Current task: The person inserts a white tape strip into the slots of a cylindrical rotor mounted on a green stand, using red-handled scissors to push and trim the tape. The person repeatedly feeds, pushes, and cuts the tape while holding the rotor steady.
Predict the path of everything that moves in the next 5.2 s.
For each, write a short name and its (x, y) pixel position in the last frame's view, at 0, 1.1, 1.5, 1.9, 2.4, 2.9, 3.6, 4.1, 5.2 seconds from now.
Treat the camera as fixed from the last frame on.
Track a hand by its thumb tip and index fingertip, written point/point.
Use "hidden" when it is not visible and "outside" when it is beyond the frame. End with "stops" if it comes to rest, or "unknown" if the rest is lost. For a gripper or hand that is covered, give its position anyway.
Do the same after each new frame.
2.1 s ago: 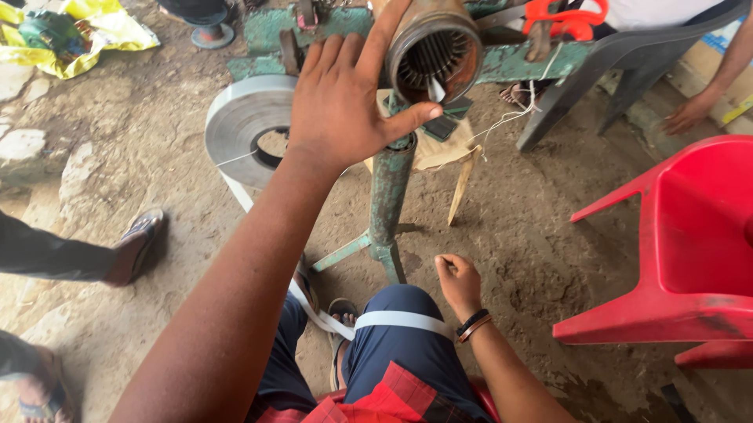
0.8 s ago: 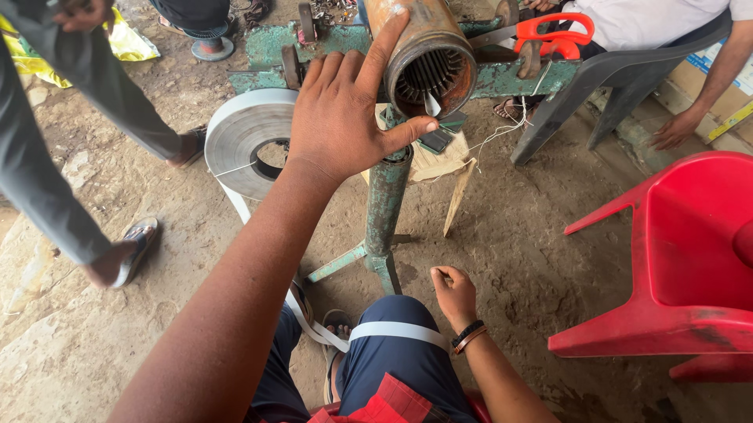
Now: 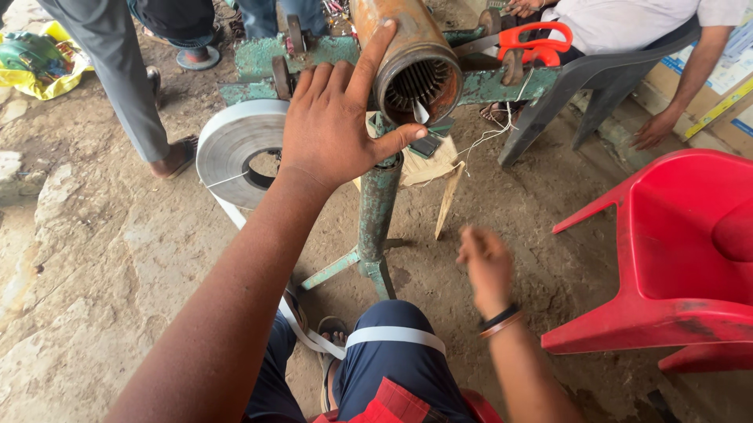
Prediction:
red-handled scissors: (518, 41) (477, 40) (518, 135) (550, 208) (450, 333) (455, 327) (441, 323) stops
green swivel stand with rollers: (382, 80) (372, 85) (379, 84) (374, 81) (366, 88) (367, 82) (362, 92) (378, 94) (411, 104)
rusty slotted cylindrical rotor: (406, 56) (410, 52) (413, 47) (410, 47) (406, 45) (400, 43) (382, 39) (382, 33) (365, 43)
left hand: (433, 134)/(389, 15) (448, 134)/(403, 8) (451, 134)/(407, 17) (456, 133)/(408, 31) (454, 124)/(407, 31) (447, 126)/(402, 29) (352, 172)/(299, 114) (413, 224)/(383, 145) (441, 236)/(440, 167)
right hand: (461, 217)/(457, 221) (482, 39)/(476, 8) outside (557, 189)/(546, 199) (456, 283)/(442, 284) (467, 279)/(448, 284) (465, 283)/(444, 289) (466, 284)/(446, 290) (471, 288)/(449, 291)

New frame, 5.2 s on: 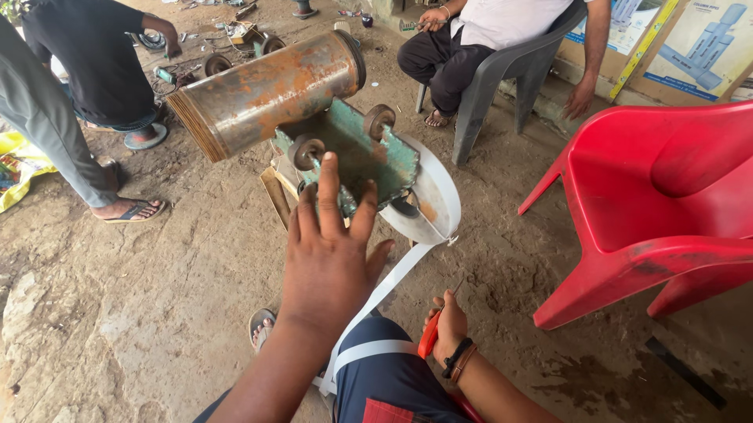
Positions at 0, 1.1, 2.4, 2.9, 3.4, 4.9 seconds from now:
left hand: (389, 246)/(370, 184) (397, 237)/(386, 174) stops

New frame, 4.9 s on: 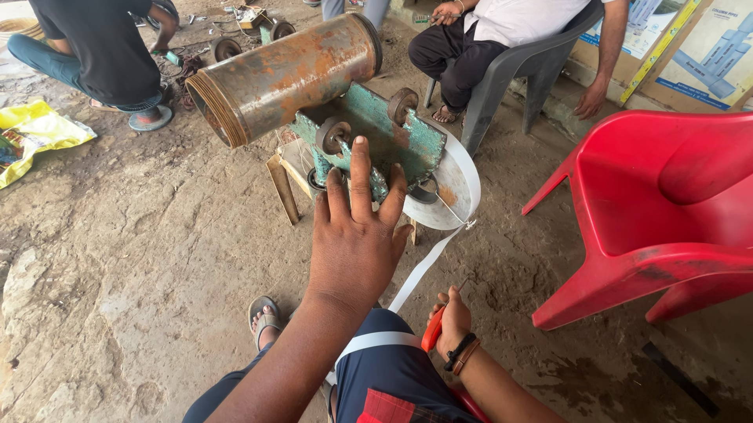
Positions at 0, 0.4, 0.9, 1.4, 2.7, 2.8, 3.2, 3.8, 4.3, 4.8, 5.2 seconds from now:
green swivel stand with rollers: (348, 123) (348, 124) (347, 124) (347, 123) (355, 127) (359, 124) (360, 126) (352, 128) (347, 128) (324, 135) (283, 133)
left hand: (406, 228)/(396, 165) (404, 229)/(396, 165) (404, 230)/(395, 167) (404, 229)/(394, 167) (410, 231)/(404, 167) (413, 228)/(411, 168) (409, 223)/(416, 167) (410, 230)/(397, 170) (404, 234)/(381, 175) (382, 245)/(331, 191) (211, 208)/(217, 187)

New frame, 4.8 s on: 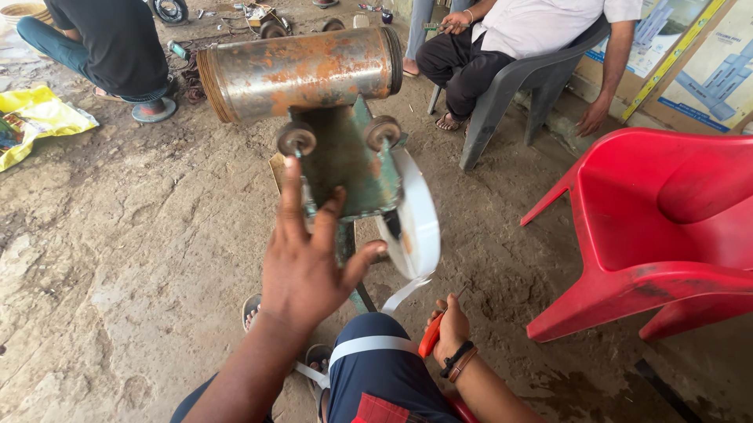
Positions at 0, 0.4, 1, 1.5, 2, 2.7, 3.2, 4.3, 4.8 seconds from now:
red-handled scissors: (433, 330) (429, 331) (435, 332) (438, 332) (441, 325) (465, 269) (504, 229) (467, 183) (460, 188)
green swivel stand with rollers: (329, 135) (289, 131) (323, 102) (325, 103) (330, 102) (325, 103) (330, 108) stops
rusty slotted cylindrical rotor: (300, 73) (303, 68) (317, 77) (323, 78) (328, 78) (337, 73) stops
left hand: (381, 248)/(333, 192) (212, 203)/(219, 182) (334, 149)/(271, 61) (334, 155)/(273, 68) (347, 154)/(279, 74) (362, 154)/(293, 71) (366, 155)/(296, 73) stops
right hand: (453, 290)/(436, 298) (449, 292)/(432, 299) (453, 286)/(436, 295) (456, 288)/(439, 297) (450, 280)/(431, 284) (472, 232)/(445, 196) (469, 206)/(436, 181) (414, 158)/(402, 137) (409, 162)/(400, 136)

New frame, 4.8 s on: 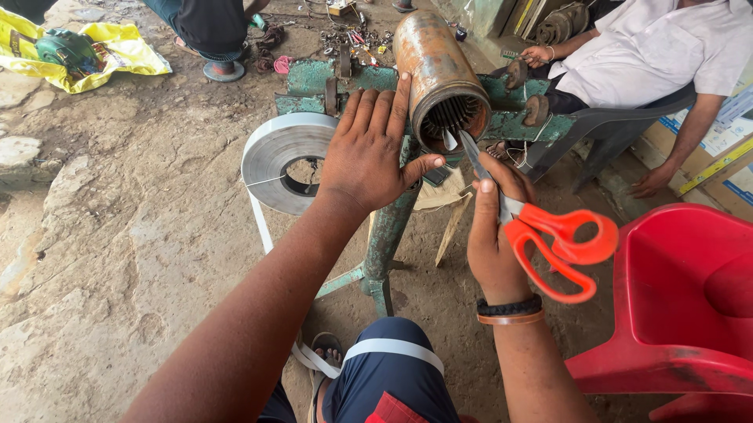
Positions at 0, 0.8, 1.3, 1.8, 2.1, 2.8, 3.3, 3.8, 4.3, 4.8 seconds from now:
red-handled scissors: (532, 221) (537, 219) (539, 217) (536, 211) (536, 213) (535, 205) (534, 201) (537, 194) (529, 195) (510, 199)
right hand: (487, 183)/(483, 155) (494, 177)/(492, 148) (500, 174)/(501, 145) (498, 165)/(499, 135) (501, 166)/(500, 133) (500, 154)/(498, 122) (493, 155)/(489, 121) (493, 149)/(486, 119) (486, 146)/(479, 115) (470, 153)/(464, 121)

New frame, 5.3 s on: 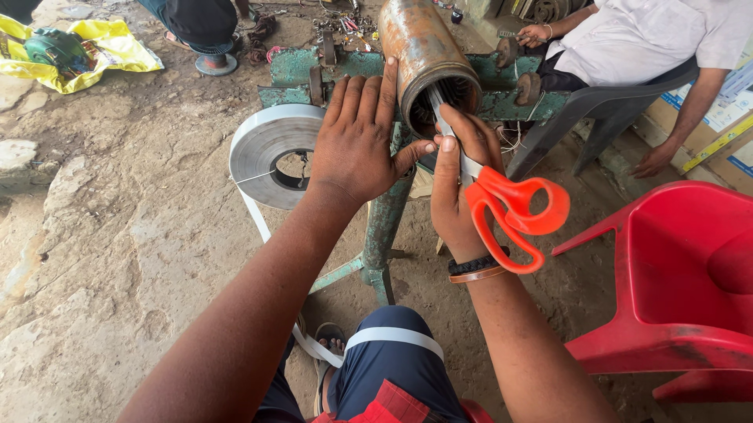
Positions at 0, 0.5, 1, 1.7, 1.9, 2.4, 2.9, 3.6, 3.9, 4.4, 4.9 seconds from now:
red-handled scissors: (488, 188) (483, 195) (475, 203) (473, 206) (473, 207) (471, 207) (472, 210) (478, 267) (466, 291) (473, 291) (474, 291)
rusty slotted cylindrical rotor: (428, 65) (428, 65) (427, 65) (427, 64) (427, 66) (426, 66) (425, 66) (418, 67) (416, 63) (409, 63) (415, 63)
left hand: (437, 148)/(386, 57) (438, 149)/(385, 57) (435, 146)/(385, 58) (434, 144)/(386, 58) (431, 144)/(384, 60) (429, 145)/(382, 59) (431, 147)/(381, 58) (423, 145)/(374, 57) (423, 146)/(366, 56) (424, 137)/(361, 55) (432, 136)/(367, 56)
right hand: (451, 140)/(446, 106) (447, 151)/(444, 116) (441, 160)/(437, 124) (438, 166)/(436, 131) (437, 167)/(432, 134) (435, 168)/(431, 139) (438, 172)/(434, 142) (437, 210)/(431, 184) (435, 263)/(428, 248) (452, 260)/(439, 257) (453, 262)/(440, 258)

